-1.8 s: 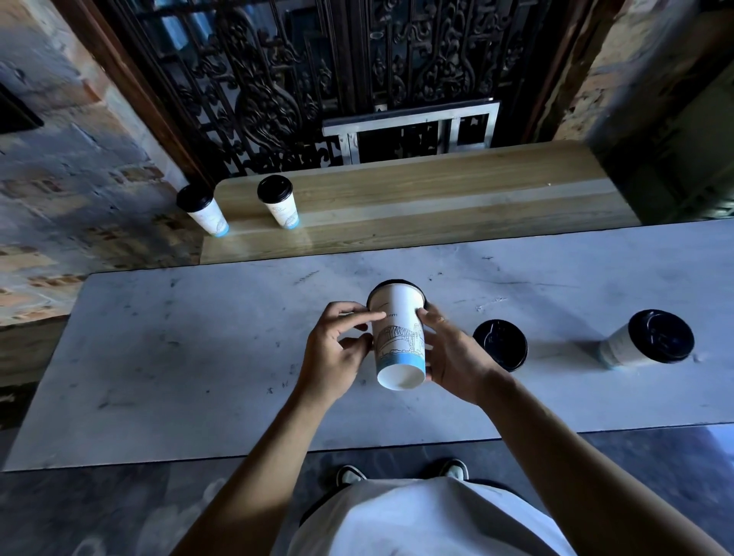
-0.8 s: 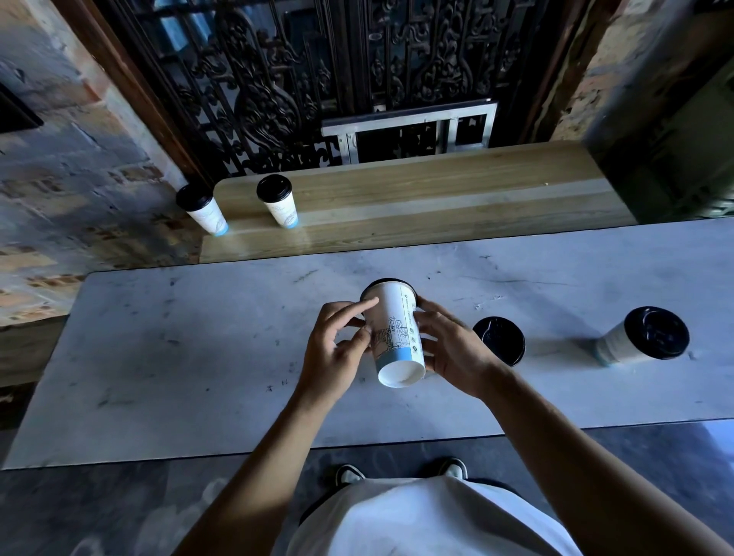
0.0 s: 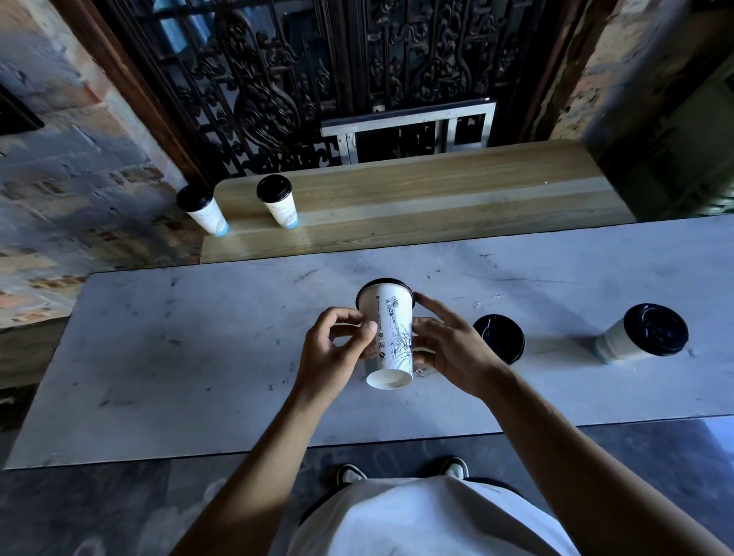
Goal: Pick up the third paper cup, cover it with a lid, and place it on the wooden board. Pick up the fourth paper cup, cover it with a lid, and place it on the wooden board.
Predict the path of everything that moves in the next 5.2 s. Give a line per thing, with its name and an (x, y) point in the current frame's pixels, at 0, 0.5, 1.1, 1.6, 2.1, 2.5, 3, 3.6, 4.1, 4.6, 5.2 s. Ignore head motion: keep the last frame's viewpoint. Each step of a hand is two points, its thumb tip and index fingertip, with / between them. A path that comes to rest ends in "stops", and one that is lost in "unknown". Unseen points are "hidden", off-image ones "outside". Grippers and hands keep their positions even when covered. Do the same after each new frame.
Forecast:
white paper cup with black lid: (388, 332) (387, 329) (378, 323) (347, 293) (351, 195) (360, 166) (365, 184) (365, 187) stops
left hand: (371, 326)/(362, 323) (362, 334)/(360, 320) (357, 338)/(354, 324) (340, 325)/(332, 298) (352, 236)/(343, 215) (364, 200)/(349, 180) (363, 216)/(356, 197) (363, 219)/(357, 201) (360, 237)/(338, 220) (390, 288)/(400, 280) (501, 372)/(485, 321)
right hand: (411, 328)/(409, 299) (404, 319)/(401, 306) (395, 317)/(398, 326) (363, 319)/(362, 298) (365, 231)/(368, 209) (371, 195)/(372, 167) (374, 207)/(374, 183) (375, 214)/(377, 190) (388, 230)/(396, 211) (447, 278)/(455, 257) (514, 335)/(503, 319)

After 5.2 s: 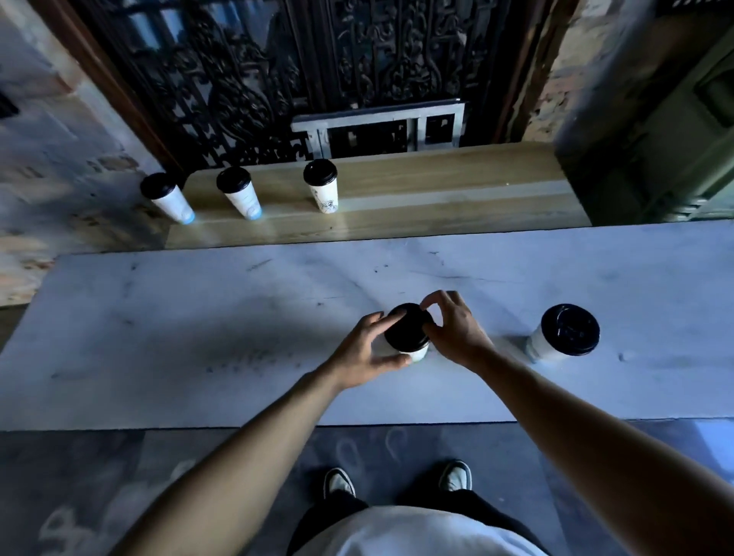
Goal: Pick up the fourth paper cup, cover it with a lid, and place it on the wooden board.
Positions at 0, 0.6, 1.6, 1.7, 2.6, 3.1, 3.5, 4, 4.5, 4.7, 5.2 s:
white paper cup with black lid: (408, 332) (412, 330) (417, 348) (416, 350) (421, 350) (422, 334) (427, 343) (433, 336) (426, 329) (433, 330) (431, 334)
left hand: (407, 360)/(401, 311) (393, 355)/(397, 314) (441, 344)/(411, 287) (442, 347)/(392, 295) (448, 360)/(438, 347) (412, 301)/(433, 329) (414, 302)/(410, 316) (423, 320)/(424, 297) (400, 324)/(423, 303) (400, 331)/(420, 307) (403, 328)/(420, 316)
right hand: (428, 327)/(421, 310) (429, 349)/(418, 313) (434, 291)/(410, 285) (434, 300)/(410, 293) (438, 290)/(412, 293) (451, 304)/(429, 301) (453, 321)/(439, 309) (457, 319)/(433, 314) (457, 326)/(452, 297) (457, 312)/(440, 311) (453, 311)/(433, 318)

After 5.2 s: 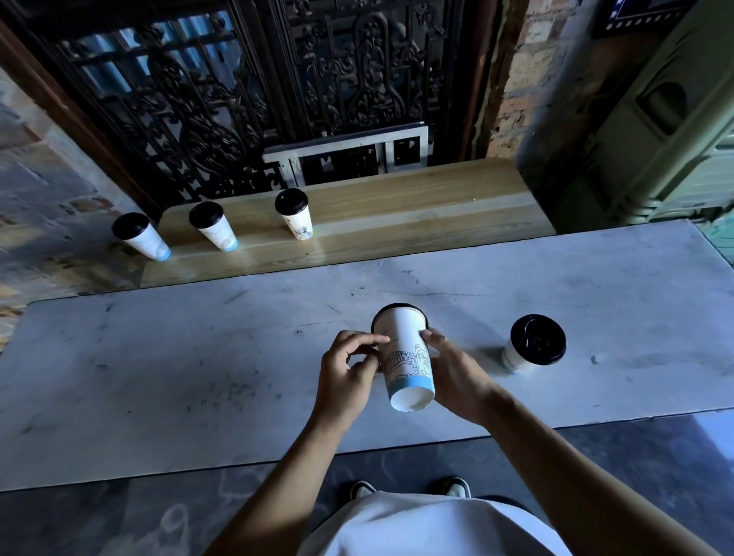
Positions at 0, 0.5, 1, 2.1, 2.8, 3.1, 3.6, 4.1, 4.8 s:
white paper cup with black lid: (405, 357) (401, 353) (398, 355) (402, 352) (401, 355) (401, 355) (401, 357) (395, 356) (371, 340)
left hand: (373, 355)/(387, 342) (379, 341)/(377, 348) (363, 354)/(383, 333) (374, 354)/(379, 344) (378, 350)/(382, 335) (379, 352)/(377, 338) (371, 366)/(382, 344) (368, 361)/(370, 345) (358, 368)/(350, 341)
right hand: (422, 333)/(406, 340) (422, 337)/(402, 335) (425, 347)/(407, 324) (421, 358)/(412, 315) (422, 349)/(413, 314) (424, 358)/(416, 313) (423, 360)/(414, 328) (417, 367)/(411, 324) (386, 366)/(386, 337)

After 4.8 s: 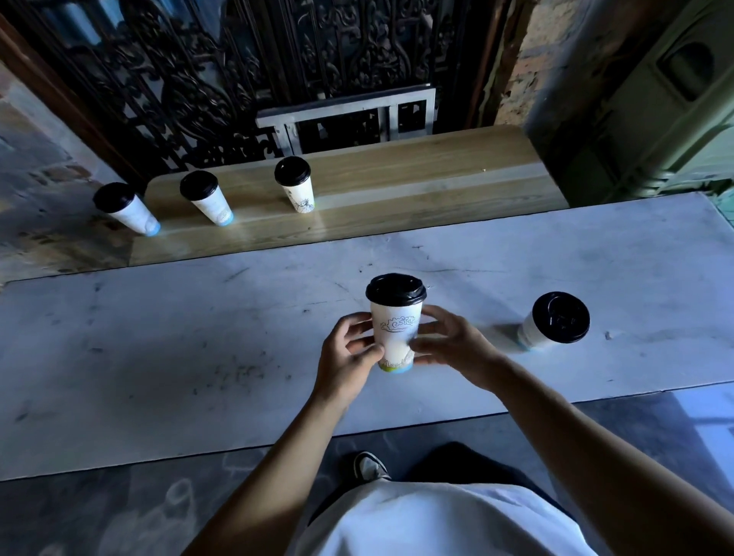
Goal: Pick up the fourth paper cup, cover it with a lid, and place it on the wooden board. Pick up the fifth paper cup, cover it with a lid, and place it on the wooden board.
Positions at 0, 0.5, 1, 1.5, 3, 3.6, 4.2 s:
white paper cup with black lid: (396, 322) (372, 242) (368, 171) (369, 173) (377, 171) stops
white paper cup with black lid: (555, 321) (555, 321) (555, 321) (555, 321) (555, 321) (568, 320) (585, 331)
left hand: (379, 350)/(371, 322) (370, 274)/(360, 252) (367, 200)/(357, 180) (367, 199)/(362, 187) (487, 294)/(479, 275) (573, 355)/(543, 298) (594, 300)/(558, 280)
right hand: (410, 348)/(406, 317) (377, 273)/(381, 250) (377, 195)/(380, 171) (377, 193)/(379, 171) (516, 261)/(515, 236) (594, 325)/(576, 303) (626, 278)/(595, 286)

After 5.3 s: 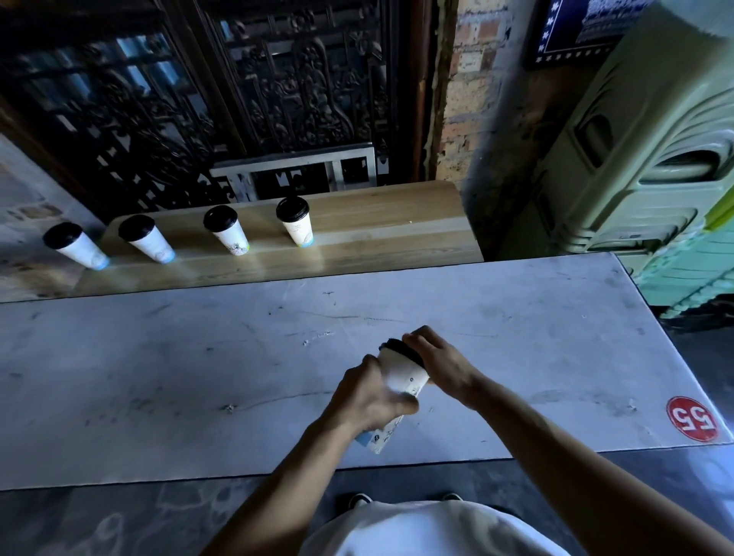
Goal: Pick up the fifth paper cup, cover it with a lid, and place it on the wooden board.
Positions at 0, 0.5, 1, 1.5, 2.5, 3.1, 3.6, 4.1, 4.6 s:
white paper cup with black lid: (392, 393) (402, 389) (405, 392) (396, 398) (399, 380) (404, 381) (401, 378) stops
left hand: (413, 404)/(385, 371) (416, 415)/(392, 377) (422, 414)/(393, 376) (419, 410)/(404, 376) (377, 352)/(397, 360) (397, 358)/(396, 344) (382, 359)/(388, 344) (371, 369)/(384, 352) (369, 368)/(380, 359)
right hand: (406, 336)/(403, 349) (410, 342)/(391, 353) (408, 343)/(387, 349) (407, 343)/(385, 348) (409, 352)/(403, 334) (412, 352)/(407, 331) (429, 365)/(418, 336) (425, 367)/(412, 345) (433, 372)/(419, 336)

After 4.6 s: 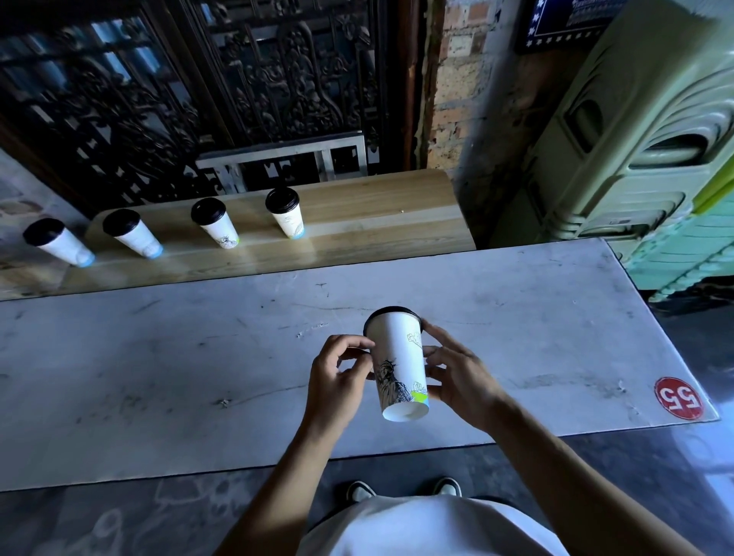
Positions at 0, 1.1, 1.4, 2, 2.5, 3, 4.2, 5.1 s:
left hand: (363, 358)/(374, 348) (366, 359)/(380, 345) (370, 351)/(378, 349) (372, 358)/(372, 341) (361, 367)/(378, 351) (381, 358)/(371, 350) (374, 367)/(378, 362) (377, 368)/(366, 349)
right hand: (427, 360)/(412, 325) (421, 351)/(407, 332) (423, 351)/(407, 335) (421, 357)/(413, 327) (423, 358)/(411, 326) (417, 359)/(412, 329) (421, 368)/(415, 330) (406, 364)/(394, 349)

